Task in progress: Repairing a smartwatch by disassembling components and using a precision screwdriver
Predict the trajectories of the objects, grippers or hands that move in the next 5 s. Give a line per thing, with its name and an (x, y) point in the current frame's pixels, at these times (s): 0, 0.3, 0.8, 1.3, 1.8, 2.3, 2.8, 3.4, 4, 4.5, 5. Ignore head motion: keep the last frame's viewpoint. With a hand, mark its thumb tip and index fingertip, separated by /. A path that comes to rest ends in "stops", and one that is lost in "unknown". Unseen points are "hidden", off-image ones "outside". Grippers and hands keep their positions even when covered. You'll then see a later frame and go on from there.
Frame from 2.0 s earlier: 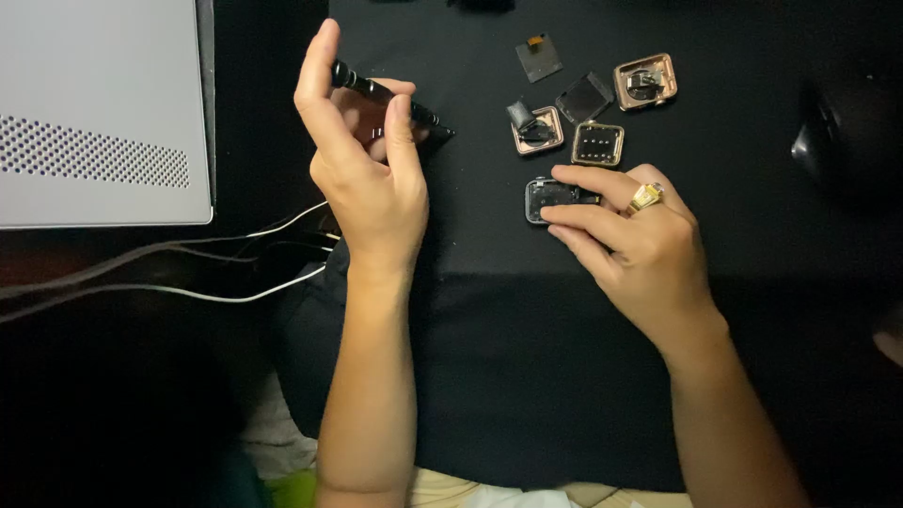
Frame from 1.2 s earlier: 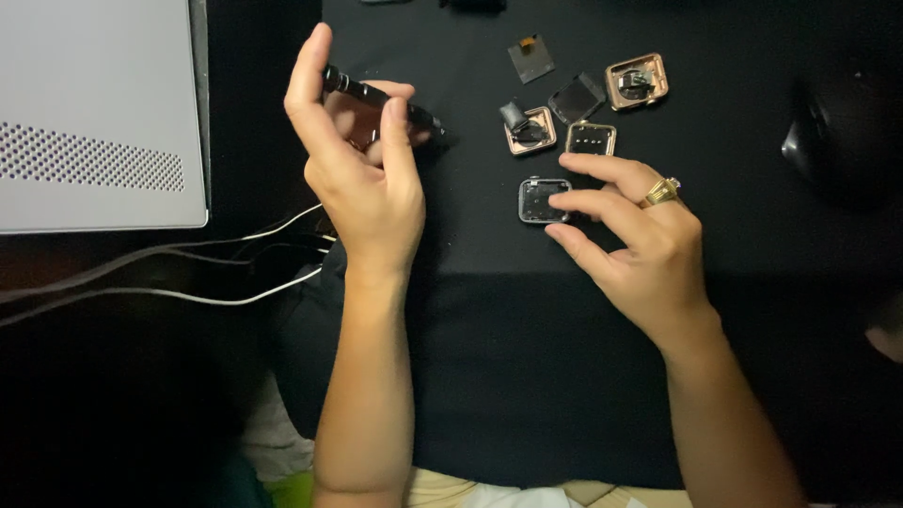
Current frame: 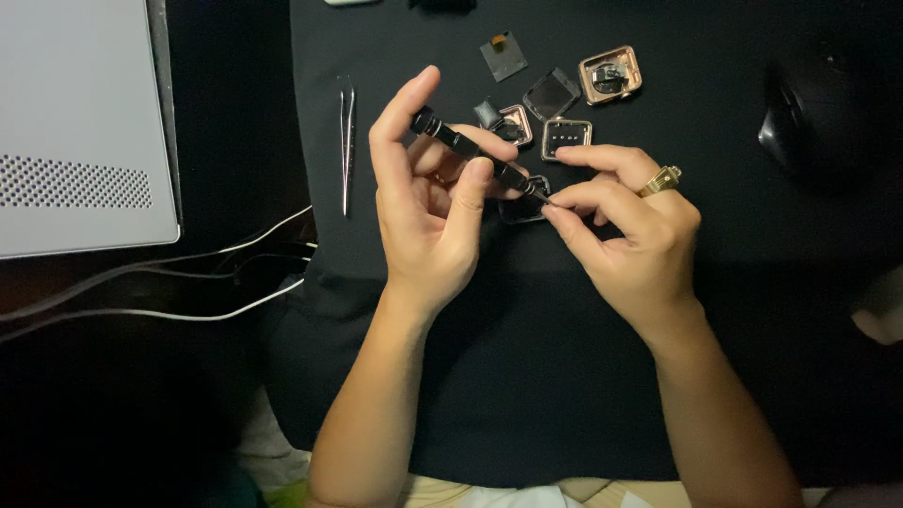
black precision screwdriver: (476, 155) (476, 156) (458, 171) (474, 173) (480, 173) (509, 187) (510, 196) (503, 192) (490, 181) (492, 187) (497, 190)
left hand: (486, 158)/(427, 77) (487, 159)/(430, 80) (484, 190)/(423, 144) (490, 177)/(451, 146) (495, 180)/(460, 144) (517, 188)/(507, 164) (512, 194)/(505, 180) (525, 198)/(512, 165) (498, 183)/(498, 156) (503, 187)/(502, 163) (522, 189)/(502, 161)
right hand: (551, 198)/(556, 204) (549, 197)/(555, 207) (525, 222)/(528, 200) (527, 216)/(522, 208) stops

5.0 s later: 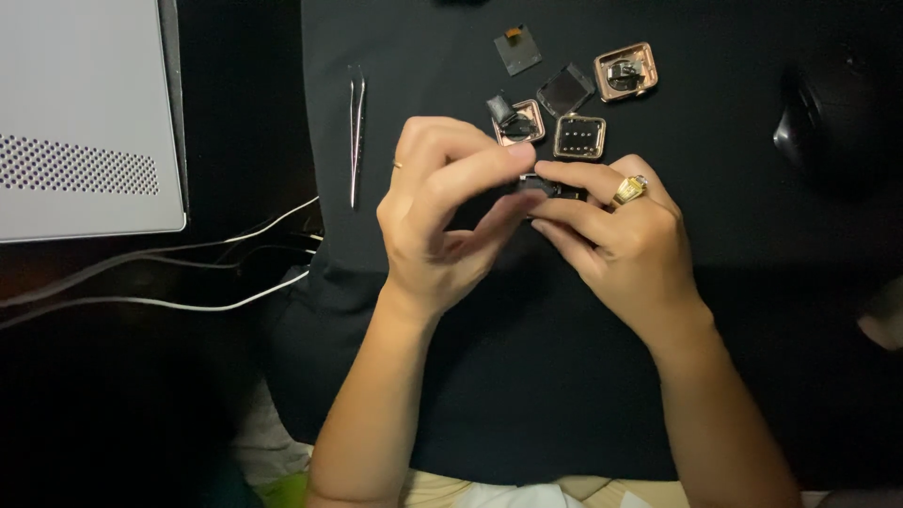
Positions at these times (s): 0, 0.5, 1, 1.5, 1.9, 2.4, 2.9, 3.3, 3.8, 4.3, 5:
left hand: (538, 182)/(521, 153) (525, 179)/(524, 161) (532, 188)/(522, 161) (538, 184)/(528, 158) (541, 190)/(531, 174) (534, 183)/(540, 173) (533, 183)/(547, 162) (514, 177)/(534, 159) (541, 191)/(533, 162) (530, 182)/(539, 163) (519, 179)/(530, 163)

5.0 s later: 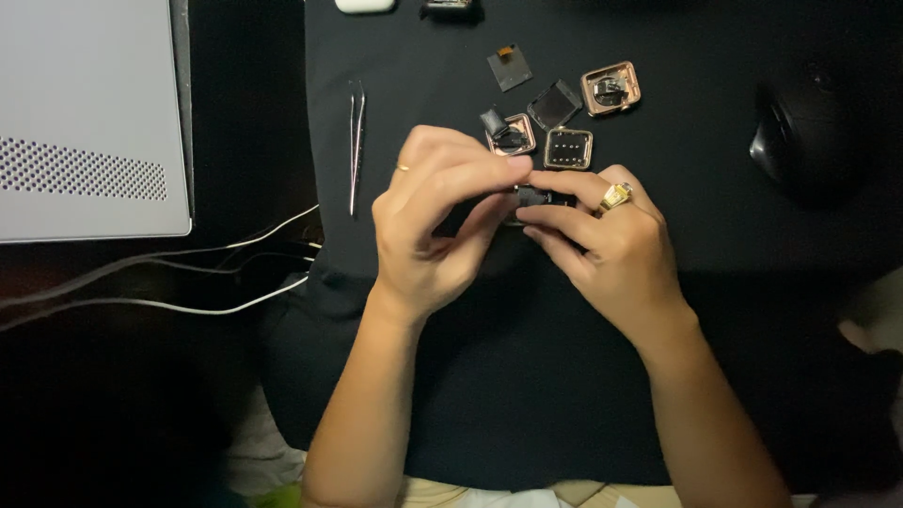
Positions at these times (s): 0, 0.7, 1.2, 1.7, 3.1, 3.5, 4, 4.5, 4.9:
black precision screwdriver: (509, 189) (515, 194) (423, 136) (361, 111) (478, 164) (486, 166) (488, 168) stops
left hand: (510, 185)/(520, 171) (516, 194)/(522, 170) (436, 143)/(411, 95) (364, 106)/(284, 53) (481, 163)/(428, 91) (491, 169)/(443, 96) (494, 172)/(448, 99) (501, 184)/(473, 149) (504, 180)/(479, 148)
right hand: (527, 220)/(522, 214) (531, 218)/(525, 216) (536, 240)/(540, 214) (674, 468)/(649, 423) (546, 195)/(564, 184) (553, 189)/(565, 197) (550, 195)/(564, 199) (518, 222)/(540, 202) (523, 221)/(548, 212)

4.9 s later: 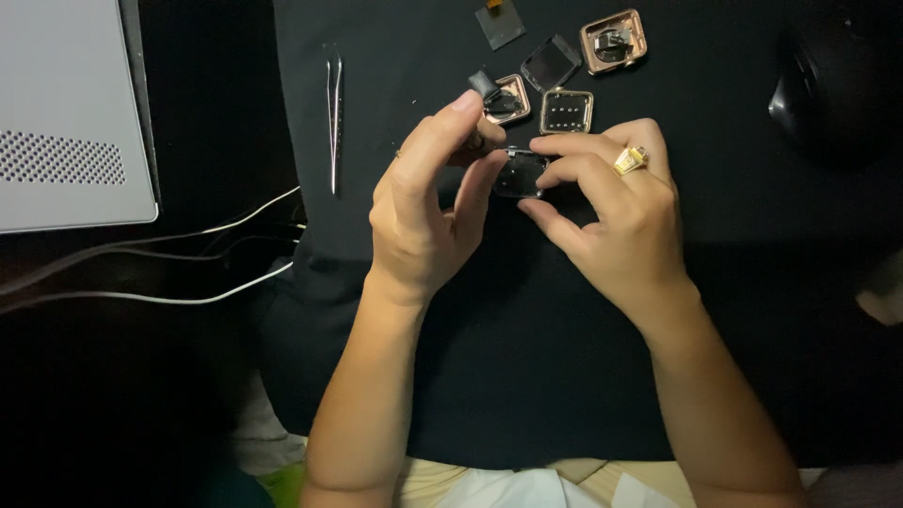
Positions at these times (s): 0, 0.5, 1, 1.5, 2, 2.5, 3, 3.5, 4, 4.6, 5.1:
black precision screwdriver: (476, 141) (480, 142) (517, 164) (518, 161) (510, 152) (520, 165) (517, 156) (527, 157) (523, 152) (509, 149) (507, 151)
left hand: (494, 147)/(462, 109) (500, 147)/(469, 110) (510, 152)/(519, 134) (511, 158)/(526, 127) (529, 148)/(518, 117) (528, 154)/(539, 128) (513, 154)/(520, 131) (532, 145)/(536, 126) (525, 145)/(541, 114) (533, 145)/(529, 106) (525, 144)/(517, 113)
right hand: (519, 193)/(545, 183) (516, 193)/(548, 183) (517, 190)/(547, 184) (522, 193)/(521, 180) (522, 190)/(526, 188) (528, 203)/(527, 200) (528, 202)/(518, 190) (528, 205)/(529, 194) stops

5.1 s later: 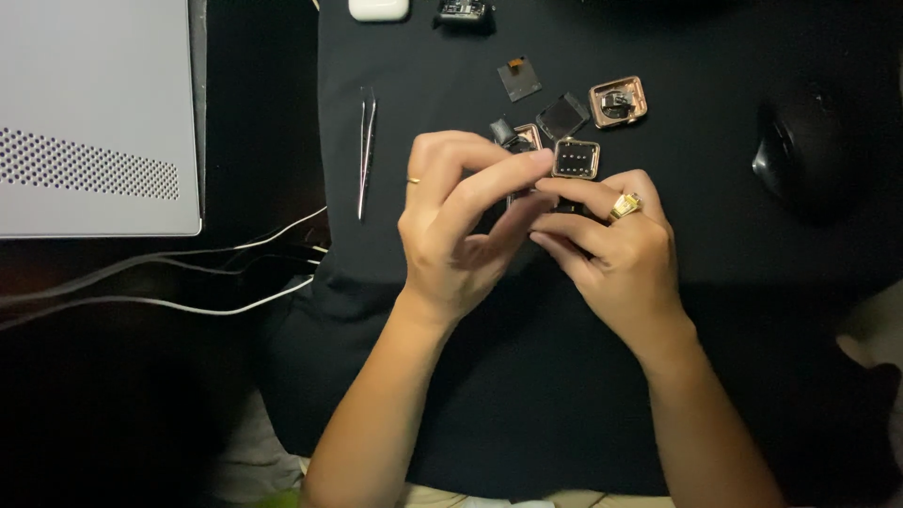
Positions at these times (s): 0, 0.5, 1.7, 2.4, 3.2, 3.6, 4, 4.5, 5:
black precision screwdriver: (528, 189) (525, 181) (526, 183) (534, 187) (533, 189) (543, 181) (545, 193) (473, 173) (373, 120)
left hand: (543, 184)/(539, 158) (540, 175)/(535, 152) (541, 176)/(538, 151) (537, 195)/(552, 159) (539, 188)/(551, 163) (530, 185)/(554, 155) (532, 196)/(562, 162) (475, 188)/(490, 164) (359, 113)/(321, 71)

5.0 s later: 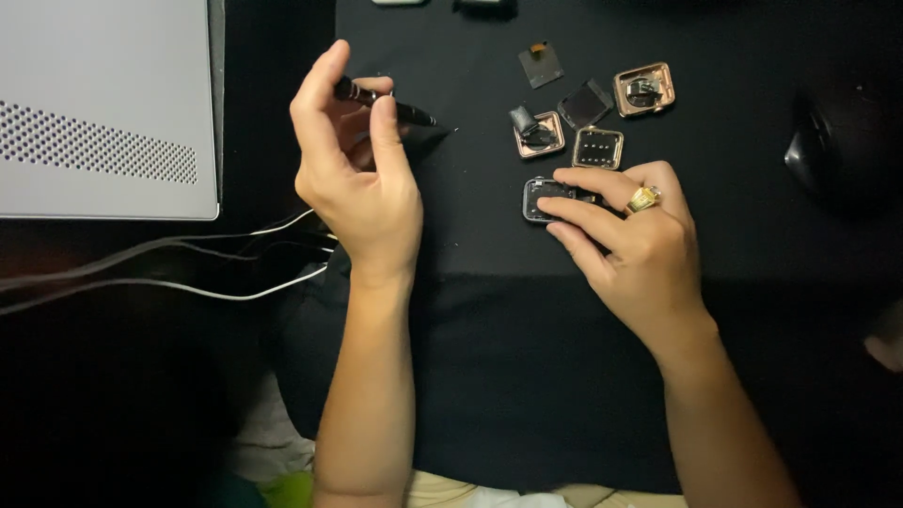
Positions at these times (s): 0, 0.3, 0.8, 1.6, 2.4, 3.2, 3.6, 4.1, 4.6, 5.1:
black precision screwdriver: (389, 106) (395, 108) (510, 168) (516, 171) (499, 159) (510, 157) (555, 142) (545, 129) stops
left hand: (375, 98)/(339, 54) (380, 97)/(338, 55) (502, 151)/(460, 98) (511, 157)/(475, 105) (514, 163)/(483, 131) (521, 159)/(500, 133) (567, 140)/(565, 105) (542, 129)/(558, 91) (559, 133)/(550, 100) (555, 129)/(557, 98)
right hand: (551, 214)/(544, 202) (551, 217)/(558, 195) (565, 201)/(585, 191) (562, 203)/(579, 199) (540, 227)/(572, 190) (544, 223)/(575, 190) (547, 219)/(553, 194) (552, 219)/(542, 202) stops

